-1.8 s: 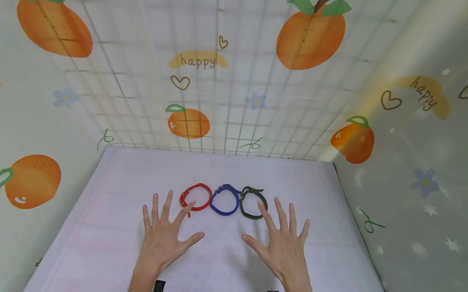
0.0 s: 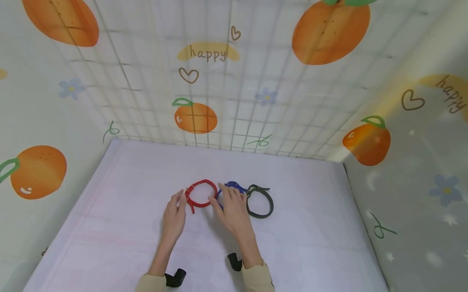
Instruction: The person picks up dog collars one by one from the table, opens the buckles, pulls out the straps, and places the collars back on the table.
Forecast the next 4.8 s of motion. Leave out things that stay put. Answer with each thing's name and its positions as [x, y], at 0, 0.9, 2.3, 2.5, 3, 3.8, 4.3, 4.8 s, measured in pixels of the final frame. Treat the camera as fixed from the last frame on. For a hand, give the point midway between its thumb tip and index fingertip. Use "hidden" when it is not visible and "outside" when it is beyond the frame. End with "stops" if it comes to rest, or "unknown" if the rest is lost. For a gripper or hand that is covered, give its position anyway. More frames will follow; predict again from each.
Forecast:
red dog collar: [201, 194] [200, 193] [210, 205] [211, 206] [210, 207] [218, 221] stops
left hand: [201, 191] [202, 189] [214, 205] [214, 204] [214, 200] [226, 207] [231, 212] [231, 212]
right hand: [230, 189] [225, 187] [229, 199] [230, 200] [226, 211] [229, 215] [232, 214] [233, 214]

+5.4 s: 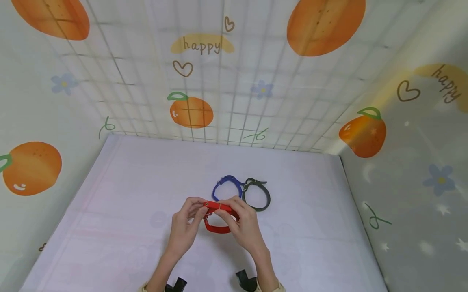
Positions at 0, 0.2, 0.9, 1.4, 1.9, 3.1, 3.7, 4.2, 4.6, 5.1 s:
left hand: [224, 203] [230, 205] [227, 204] [225, 203] [230, 206] [225, 201] [229, 206] [227, 205] [235, 211] [237, 212]

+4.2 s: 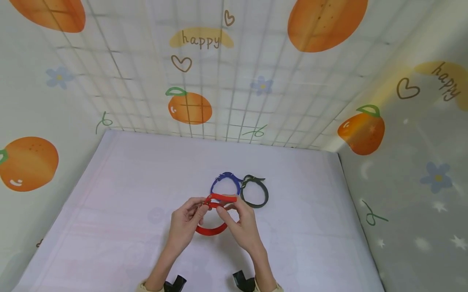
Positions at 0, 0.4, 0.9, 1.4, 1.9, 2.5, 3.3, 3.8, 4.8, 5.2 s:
left hand: [226, 202] [234, 208] [235, 209] [237, 209] [236, 209] [232, 203] [229, 202] [230, 202] [232, 203] [233, 208]
right hand: [233, 201] [235, 204] [235, 205] [243, 205] [243, 204] [239, 199] [230, 203] [231, 204] [236, 200] [239, 199]

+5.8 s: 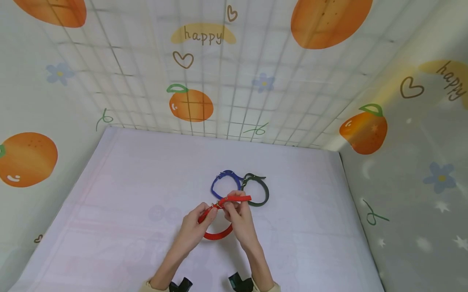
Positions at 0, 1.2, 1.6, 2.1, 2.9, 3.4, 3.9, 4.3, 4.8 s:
left hand: [231, 212] [230, 208] [228, 211] [234, 206] [232, 210] [237, 207] stops

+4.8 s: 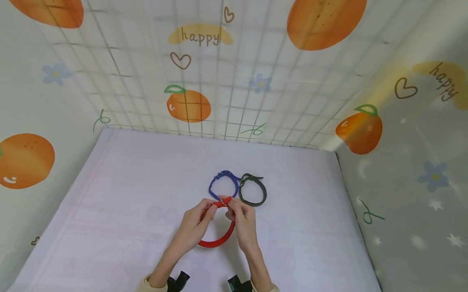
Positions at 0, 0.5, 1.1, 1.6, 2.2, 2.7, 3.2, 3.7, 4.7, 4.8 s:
red dog collar: [217, 224] [218, 223] [216, 225] [216, 236] [221, 234] [222, 216] [218, 218] [218, 232] [216, 236] [216, 237]
left hand: [234, 205] [233, 207] [232, 210] [229, 212] [202, 197] [181, 204] [180, 206] [176, 221] [171, 226] [171, 224]
right hand: [241, 198] [243, 196] [242, 196] [249, 192] [283, 193] [302, 201] [296, 210] [293, 226] [291, 234] [292, 234]

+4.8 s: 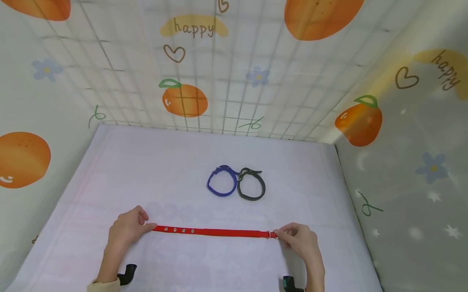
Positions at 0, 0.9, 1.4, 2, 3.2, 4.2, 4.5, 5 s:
dark green dog collar: [252, 184] [252, 184] [252, 184] [252, 184] [255, 187] [248, 192] [242, 193] [236, 199]
left hand: [169, 220] [200, 194] [238, 195] [254, 193] [255, 194] [249, 190] [243, 186] [238, 184]
right hand: [291, 228] [292, 214] [288, 201] [279, 189] [279, 192] [272, 194] [267, 195] [262, 201]

